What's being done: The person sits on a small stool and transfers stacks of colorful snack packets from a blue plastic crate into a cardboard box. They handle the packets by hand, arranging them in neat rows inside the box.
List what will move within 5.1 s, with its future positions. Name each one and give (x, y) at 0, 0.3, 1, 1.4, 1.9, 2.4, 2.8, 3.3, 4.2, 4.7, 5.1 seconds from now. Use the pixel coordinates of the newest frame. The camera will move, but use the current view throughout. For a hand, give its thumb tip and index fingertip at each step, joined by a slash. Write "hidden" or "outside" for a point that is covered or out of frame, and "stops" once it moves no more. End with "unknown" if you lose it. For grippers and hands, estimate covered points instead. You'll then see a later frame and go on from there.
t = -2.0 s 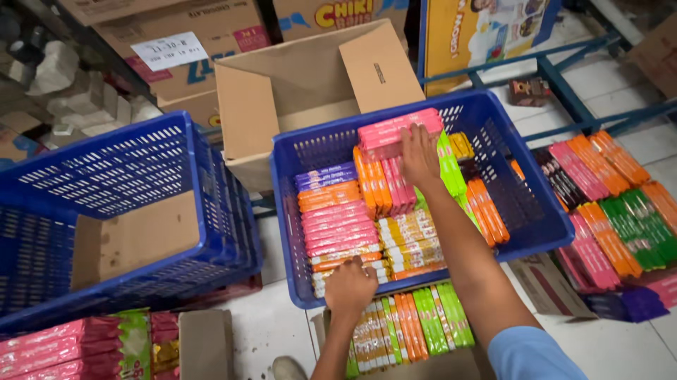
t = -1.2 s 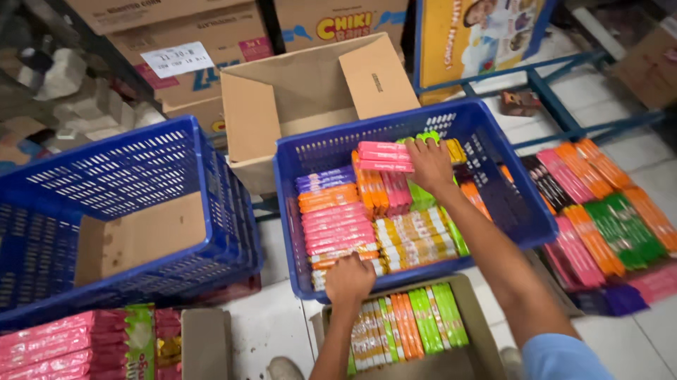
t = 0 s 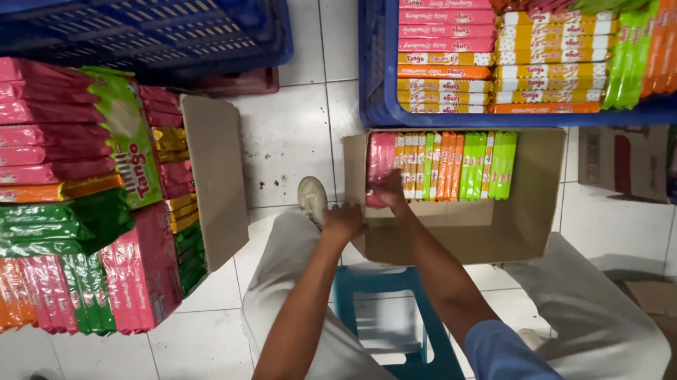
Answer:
stack of orange wafer packets: outside outside outside outside outside outside outside outside (414, 178) (399, 164) (400, 164)
left hand: (368, 228)/(355, 213) (365, 225)/(352, 210) (361, 193)/(358, 192) (483, 85)/(472, 87) (476, 84)/(449, 76) (470, 87)/(445, 81) (469, 87)/(446, 78) (468, 86)/(453, 80) (378, 219)/(367, 202) (379, 227)/(371, 215) (381, 218)/(372, 209)
right hand: (365, 183)/(385, 174) (371, 189)/(385, 167) (395, 195)/(385, 173) (548, 34)/(541, 35) outside outside outside outside (406, 193)/(429, 170) (396, 192)/(412, 172) (396, 190)/(419, 167)

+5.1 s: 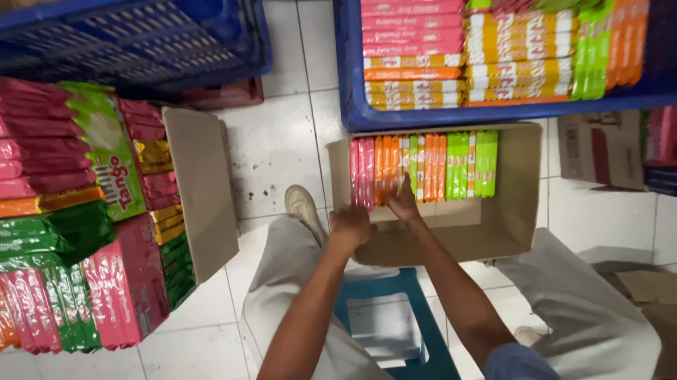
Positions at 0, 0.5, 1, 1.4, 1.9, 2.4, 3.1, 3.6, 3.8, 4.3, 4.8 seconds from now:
stack of orange wafer packets: (387, 169) (406, 176) stops
stack of pink wafer packets: outside outside outside outside outside outside (449, 206) (410, 170) (407, 170) (414, 169) (414, 169)
left hand: (370, 223)/(361, 214) (453, 125)/(445, 143) (486, 82)/(453, 82) (483, 74)/(460, 68) (480, 72)/(457, 63) (475, 73)/(459, 70) (376, 213)/(365, 192) (372, 222)/(362, 205) (370, 219)/(359, 203) (439, 174)/(441, 169) (508, 59)/(472, 62)
right hand: (384, 194)/(406, 171) (540, 75)/(533, 70) (495, 2)/outside (488, 11)/outside outside (601, 13)/outside (444, 225)/(460, 206) (400, 190)/(415, 167) (399, 200)/(412, 175) (521, 165)/(509, 149) outside

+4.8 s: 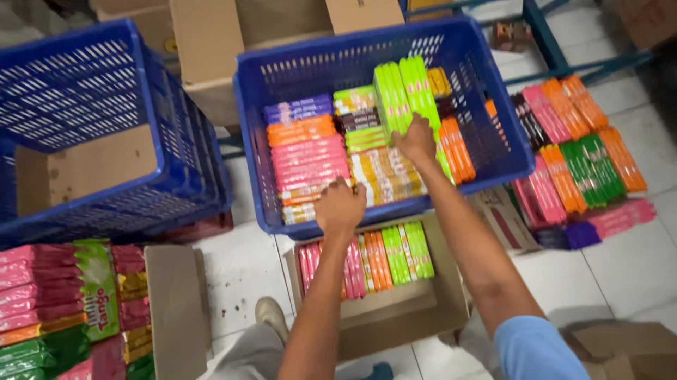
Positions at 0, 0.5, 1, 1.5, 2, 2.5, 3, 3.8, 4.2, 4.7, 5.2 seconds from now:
stack of lime green wafer packets: (392, 98) (395, 100) (382, 126) (389, 129) (435, 273) (388, 269) (370, 262) (375, 258) stops
stack of lime green wafer packets: (420, 92) (420, 92) (420, 92) (420, 92) (420, 92) (420, 92) (420, 92) (420, 92) (418, 88) (413, 111) (425, 110)
left hand: (359, 186)/(344, 189) (358, 185)/(344, 190) (356, 186)/(344, 193) (356, 182)/(344, 192) (366, 217)/(365, 217) (350, 323)/(345, 314) (342, 321)/(336, 311) (385, 184)/(365, 179) (378, 188)/(365, 196) (378, 190)/(363, 199) (374, 186)/(358, 192)
right hand: (395, 134)/(414, 115) (396, 124)/(398, 124) (363, 142)/(399, 124) (383, 132)/(405, 128) (455, 279)/(446, 258) (380, 285)/(400, 268) (370, 280)/(381, 258) (423, 131)/(430, 124) (412, 126)/(437, 98) (395, 139)/(430, 111) (421, 116)/(439, 112)

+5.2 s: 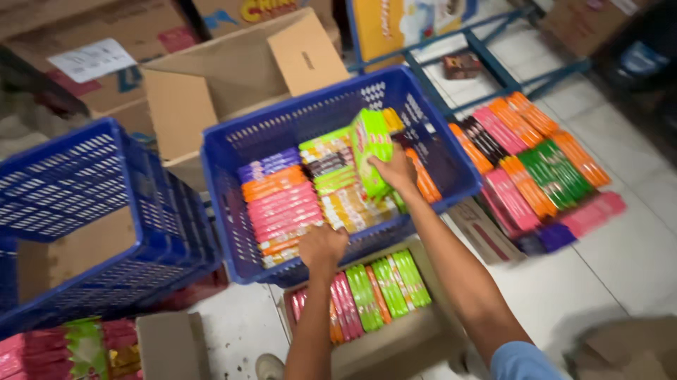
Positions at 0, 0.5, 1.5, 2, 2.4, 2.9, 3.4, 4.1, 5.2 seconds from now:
stack of lime green wafer packets: (372, 151) (410, 301) (383, 291) (376, 284) stops
stack of lime green wafer packets: (335, 180) (335, 180) (335, 180) (335, 180) (335, 180) (339, 176) (332, 172) (332, 167) (396, 274)
left hand: (337, 227)/(327, 235) (333, 265)/(336, 247) (348, 353)/(340, 343) (347, 276)/(353, 273) (339, 228)/(331, 234) (334, 232)/(331, 235) (336, 232)/(331, 235) (335, 229)/(331, 235) (370, 343)/(365, 333)
right hand: (371, 156)/(389, 150) (420, 305)/(420, 280) (382, 305)/(393, 285) (406, 239)/(401, 235) (373, 169)/(374, 169) (356, 171)/(372, 156) (348, 185)/(350, 144) (363, 179)/(357, 151) (394, 293)/(407, 284)

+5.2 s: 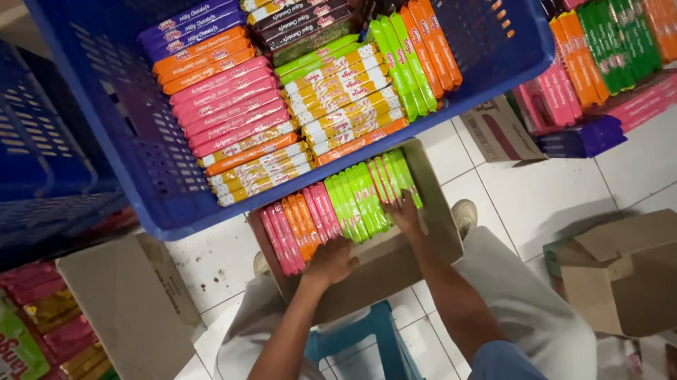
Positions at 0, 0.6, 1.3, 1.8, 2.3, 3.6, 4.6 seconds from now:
stack of gold and white wafer packets: (338, 88) (338, 88) (338, 88) (338, 88) (331, 93) (321, 81) (415, 177)
left hand: (358, 262)/(351, 250) (352, 244)/(354, 233) (289, 138)/(279, 153) (284, 142)/(279, 156) (282, 144)/(280, 159) (279, 141)/(278, 155) (360, 260)/(352, 248)
right hand: (383, 202)/(397, 190) (418, 196)/(416, 181) (344, 110)/(336, 58) (362, 102)/(336, 64) (348, 83)/(349, 72) (359, 89)/(329, 44) (413, 203)/(438, 195)

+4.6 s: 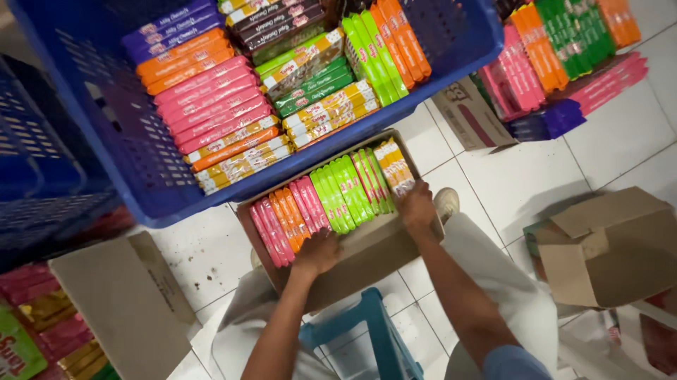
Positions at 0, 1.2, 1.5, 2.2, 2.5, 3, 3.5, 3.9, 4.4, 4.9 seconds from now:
stack of gold and white wafer packets: (395, 169) (371, 173) stops
stack of gold and white wafer packets: (330, 112) (330, 112) (330, 112) (330, 112) (330, 112) (330, 112) (326, 113) (323, 103) stops
left hand: (344, 250)/(337, 239) (261, 178)/(258, 195) (248, 150)/(238, 154) (250, 158)/(243, 162) (247, 159)/(242, 163) (248, 160)/(243, 165) (247, 158)/(242, 162) stops
right hand: (394, 194)/(418, 185) (295, 72)/(291, 59) (311, 79)/(298, 50) (339, 147)/(283, 106) (325, 130)/(283, 99) (328, 134)/(283, 105) (318, 111)/(300, 80) (337, 125)/(315, 102) (338, 130)/(308, 113) (327, 105)/(312, 92)

